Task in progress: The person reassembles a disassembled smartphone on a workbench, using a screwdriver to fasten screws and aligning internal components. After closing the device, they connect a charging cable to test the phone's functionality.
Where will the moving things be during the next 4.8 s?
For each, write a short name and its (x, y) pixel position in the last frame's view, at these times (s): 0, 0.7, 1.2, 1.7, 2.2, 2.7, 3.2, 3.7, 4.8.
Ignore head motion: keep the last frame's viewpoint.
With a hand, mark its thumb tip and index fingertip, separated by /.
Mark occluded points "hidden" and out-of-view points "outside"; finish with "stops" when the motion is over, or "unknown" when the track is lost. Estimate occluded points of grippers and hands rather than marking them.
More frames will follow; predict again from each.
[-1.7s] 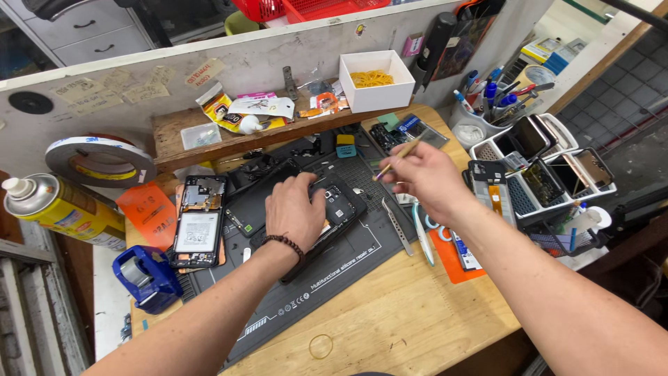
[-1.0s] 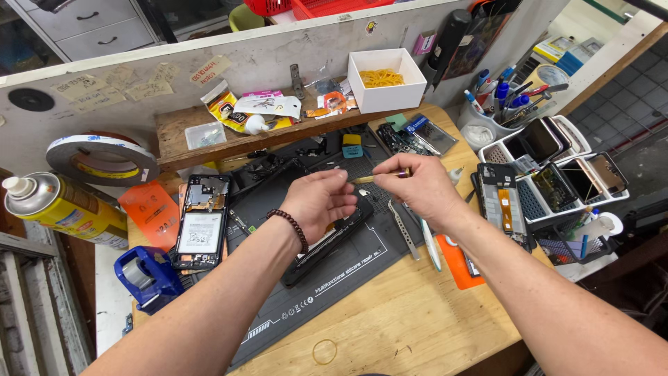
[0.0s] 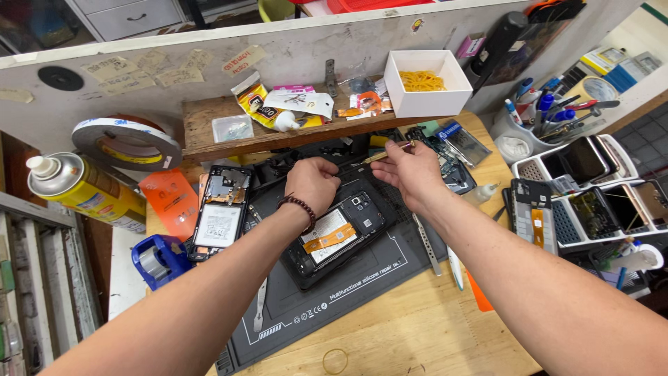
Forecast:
gold precision screwdriver: (382, 155) (409, 168) (401, 176) (392, 170) (395, 161) (403, 158) (381, 177) (380, 175) hidden
left hand: (337, 180)/(336, 171) (348, 181)/(353, 177) (336, 186)/(341, 204) (344, 185)/(345, 209) (348, 177)/(352, 199) (347, 165)/(356, 187) (372, 254)/(368, 217) (369, 247)/(367, 214) (369, 241)/(369, 207)
right hand: (389, 142)/(390, 148) (419, 156)/(418, 160) (410, 163)/(427, 134) (396, 159)/(414, 124) (398, 152)/(411, 121) (403, 152)/(413, 127) (385, 170)/(385, 146) (382, 166)/(384, 142) (364, 171)/(358, 155)

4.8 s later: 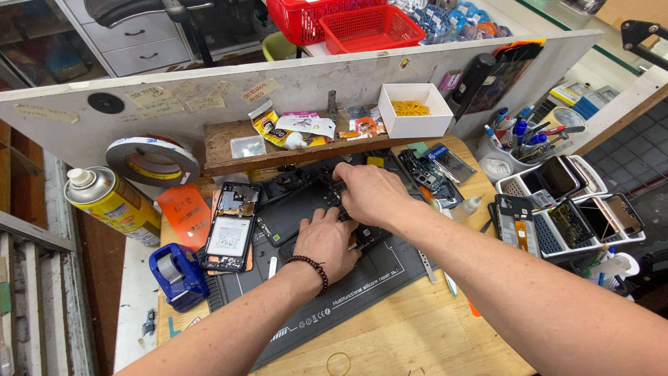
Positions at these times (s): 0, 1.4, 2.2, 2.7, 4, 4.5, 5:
gold precision screwdriver: hidden (384, 172) (384, 199) stops
left hand: (353, 256)/(353, 226) (355, 216)/(343, 194) (349, 210)/(348, 207) stops
right hand: (347, 194)/(343, 182) (380, 170)/(384, 159) (385, 193)/(386, 186) (384, 189)/(383, 176) (389, 189)/(386, 172) (386, 192)/(382, 176) (385, 191)/(381, 176)

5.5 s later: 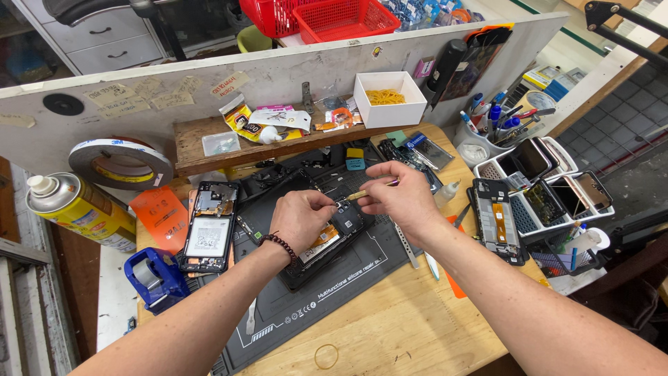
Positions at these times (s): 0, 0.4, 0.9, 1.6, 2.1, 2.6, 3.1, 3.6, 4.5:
left hand: (333, 209)/(331, 207) (334, 208)/(332, 206) (334, 214)/(331, 211) (333, 211)/(331, 208) (333, 210)/(330, 207) (334, 209)/(332, 206) (344, 201)/(344, 197) (334, 202)/(335, 199) (336, 215)/(333, 213)

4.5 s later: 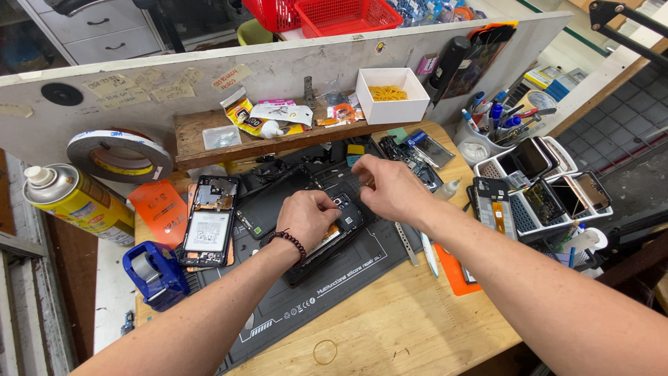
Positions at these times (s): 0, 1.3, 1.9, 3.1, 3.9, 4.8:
gold precision screwdriver: (368, 184) hidden (362, 193) (370, 212) (347, 218) hidden
left hand: (337, 213)/(333, 211) (342, 218)/(334, 217) (341, 216)/(334, 215) (327, 236)/(350, 230) (337, 246)/(337, 209) (339, 253)/(321, 197)
right hand: (359, 188)/(360, 174) (356, 186)/(358, 169) (362, 188)/(360, 174) (368, 213)/(362, 196) (348, 222)/(349, 208) (345, 221)/(346, 206)

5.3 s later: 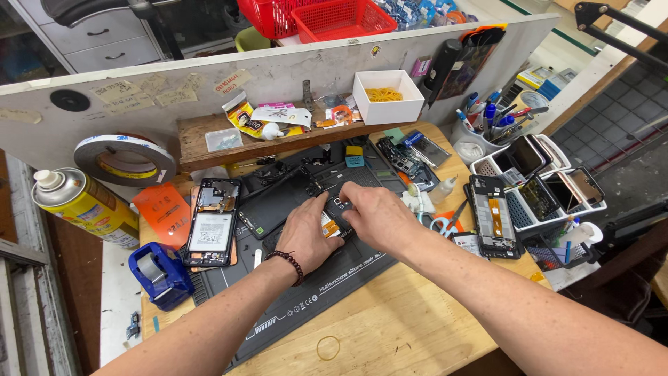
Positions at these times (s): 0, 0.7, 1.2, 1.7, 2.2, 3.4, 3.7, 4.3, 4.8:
gold precision screwdriver: hidden (355, 162) (357, 159) (355, 180) (370, 190) (368, 190) (368, 190) (366, 190) (361, 190)
left hand: (341, 244)/(324, 192) (338, 232)/(322, 184) (327, 197)/(313, 172) (327, 195)/(325, 193) (335, 203)/(335, 198) (337, 203)/(335, 200) (336, 204)/(335, 200) (334, 206)/(333, 205) (334, 209)/(332, 208)
right hand: (344, 214)/(345, 199) (355, 157)/(356, 152) (355, 153)/(357, 146) (355, 171)/(357, 166) (371, 181)/(373, 177) (368, 184)/(368, 177) (367, 184)/(368, 177) (365, 185)/(365, 177) (361, 189)/(357, 174)

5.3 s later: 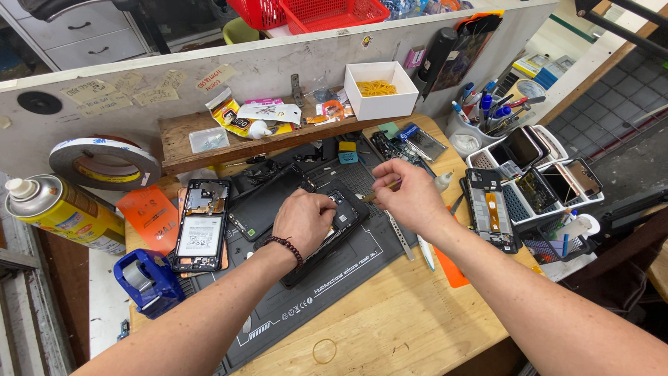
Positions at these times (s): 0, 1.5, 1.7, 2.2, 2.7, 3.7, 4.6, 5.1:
gold precision screwdriver: (382, 190) (373, 200) hidden hidden hidden hidden (366, 200) (367, 192)
left hand: (330, 213)/(333, 207) (331, 221)/(335, 218) (330, 221)/(335, 219) (331, 221)/(336, 220) (331, 220)/(338, 220) (333, 222)/(338, 219) (333, 221)/(338, 218) (337, 216)/(332, 213)
right hand: (378, 190)/(375, 175) (369, 201)/(363, 186) (357, 202)/(360, 188) (362, 199)/(363, 188) (362, 201)/(365, 185) (359, 203)/(367, 191) (367, 205)/(365, 191) (363, 189)/(364, 176)

